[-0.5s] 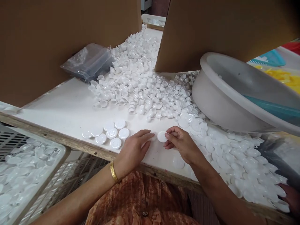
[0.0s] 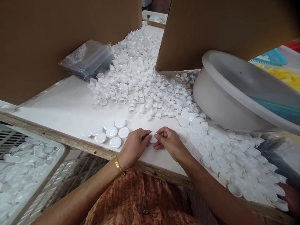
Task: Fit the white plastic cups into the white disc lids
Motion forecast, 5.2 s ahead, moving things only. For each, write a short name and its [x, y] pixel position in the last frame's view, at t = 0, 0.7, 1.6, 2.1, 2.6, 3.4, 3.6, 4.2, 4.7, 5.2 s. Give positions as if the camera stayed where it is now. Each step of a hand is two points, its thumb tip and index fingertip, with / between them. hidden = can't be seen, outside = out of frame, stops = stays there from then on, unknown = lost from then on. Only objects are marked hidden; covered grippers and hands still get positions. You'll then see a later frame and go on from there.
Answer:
white disc lid: hidden hidden hidden hidden [185, 131] [185, 131] [181, 131] [167, 135] [158, 137] [158, 137]
left hand: [150, 135]/[153, 135] [154, 133]/[151, 136] [152, 137]/[148, 140] [151, 135]/[151, 129] [160, 127]/[168, 115] [154, 130]/[156, 116] [145, 124]/[144, 114] [154, 137]/[154, 133] [149, 135]/[151, 135] [154, 137]/[155, 135]
right hand: [155, 134]/[157, 135] [154, 134]/[157, 135] [152, 142]/[152, 139] [153, 139]/[152, 140] [156, 142]/[156, 140] [168, 136]/[166, 135] [182, 136]/[180, 132] [165, 140]/[165, 130] [157, 141]/[155, 132] [157, 141]/[154, 132]

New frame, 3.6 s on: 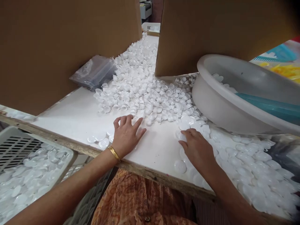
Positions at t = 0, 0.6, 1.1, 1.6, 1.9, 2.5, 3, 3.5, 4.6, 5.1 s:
white disc lid: [181, 135] [165, 139] [157, 141] [157, 141] [156, 142] [157, 138] [156, 139] [155, 141] hidden [154, 145]
left hand: [145, 129]/[144, 119] [154, 141]/[154, 137] [149, 140]/[151, 140] [154, 142]/[156, 139] [156, 143]/[154, 140] [156, 139]/[156, 136] [156, 138]/[156, 135] [153, 127]/[156, 120] [168, 120]/[173, 110] [157, 115]/[158, 103]
right hand: [183, 140]/[180, 135] [165, 144]/[165, 134] [158, 145]/[154, 136] [157, 146]/[154, 137] [156, 147]/[153, 137] [161, 143]/[157, 129] [162, 143]/[158, 130] [159, 144]/[158, 138] [162, 140]/[159, 131] [151, 145]/[151, 139]

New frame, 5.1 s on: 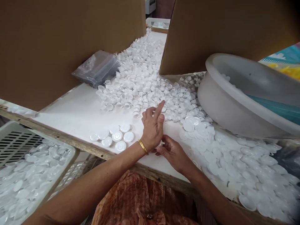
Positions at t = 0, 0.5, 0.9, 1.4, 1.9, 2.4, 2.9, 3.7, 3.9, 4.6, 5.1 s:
white disc lid: [159, 146] [163, 144] [160, 145] [163, 146] [155, 148] [147, 151] hidden hidden hidden hidden hidden
small white plastic cup: hidden [163, 140] [160, 142] [163, 143] [157, 146] hidden hidden hidden hidden hidden hidden
white cup with disc lid: hidden hidden hidden hidden hidden hidden [146, 139] [145, 148] [146, 149] [148, 153] hidden
white cup with disc lid: hidden hidden hidden hidden hidden hidden hidden hidden hidden [149, 139] [140, 145]
left hand: [163, 115]/[163, 102] [160, 148]/[165, 132] [158, 147]/[161, 137] [162, 149]/[164, 139] [156, 148]/[155, 142] [134, 142]/[134, 133] [141, 148]/[143, 126] [143, 153]/[147, 141] [142, 154]/[147, 144] [136, 157]/[134, 153] [139, 149]/[142, 141]
right hand: [156, 145]/[155, 139] [164, 143]/[160, 136] [165, 144]/[157, 138] [169, 147]/[160, 139] [155, 150]/[155, 142] [146, 148]/[145, 140] [146, 144]/[143, 135] [150, 148]/[143, 145] [149, 150]/[144, 147] [148, 141]/[148, 134] [142, 150]/[139, 139]

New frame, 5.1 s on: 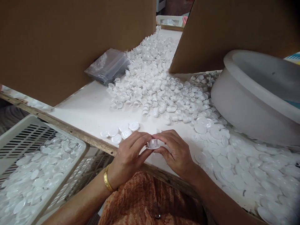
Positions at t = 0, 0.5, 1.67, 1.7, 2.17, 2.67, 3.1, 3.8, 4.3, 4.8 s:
bunch of white lidded cups: hidden hidden [142, 130] [142, 130] [61, 153] [47, 162] hidden hidden hidden hidden
left hand: [152, 148]/[156, 140] [149, 149]/[149, 133] unknown
right hand: [155, 149]/[153, 138] [160, 142]/[158, 134] [142, 134]/[142, 120] [143, 133]/[142, 120] [50, 161]/[57, 144] [54, 164]/[49, 152] [138, 148]/[130, 142] [147, 122]/[148, 106] [164, 118]/[159, 109] [152, 136]/[146, 130]

